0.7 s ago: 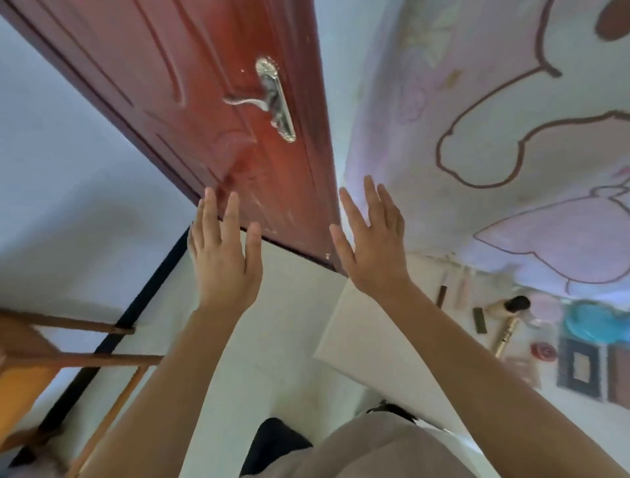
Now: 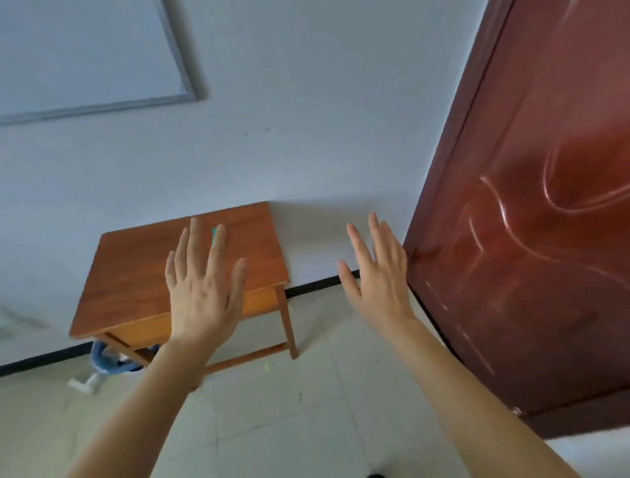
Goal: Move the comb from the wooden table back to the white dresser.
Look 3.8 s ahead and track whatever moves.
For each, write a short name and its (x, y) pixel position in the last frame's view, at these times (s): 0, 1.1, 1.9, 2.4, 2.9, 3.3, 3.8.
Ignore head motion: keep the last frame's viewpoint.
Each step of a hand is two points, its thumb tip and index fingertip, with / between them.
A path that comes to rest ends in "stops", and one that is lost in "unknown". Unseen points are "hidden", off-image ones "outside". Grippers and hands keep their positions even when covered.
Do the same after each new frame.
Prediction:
teal plastic comb: (215, 233) (215, 233) (219, 244) (381, 318) outside outside outside
left hand: (238, 262)/(220, 230) (171, 227)/(169, 221) (187, 246)/(190, 238) (325, 252)/(339, 224) outside outside outside
right hand: (343, 262)/(353, 227) (205, 225)/(223, 211) (220, 252)/(231, 252) (378, 332)/(383, 339) outside outside outside

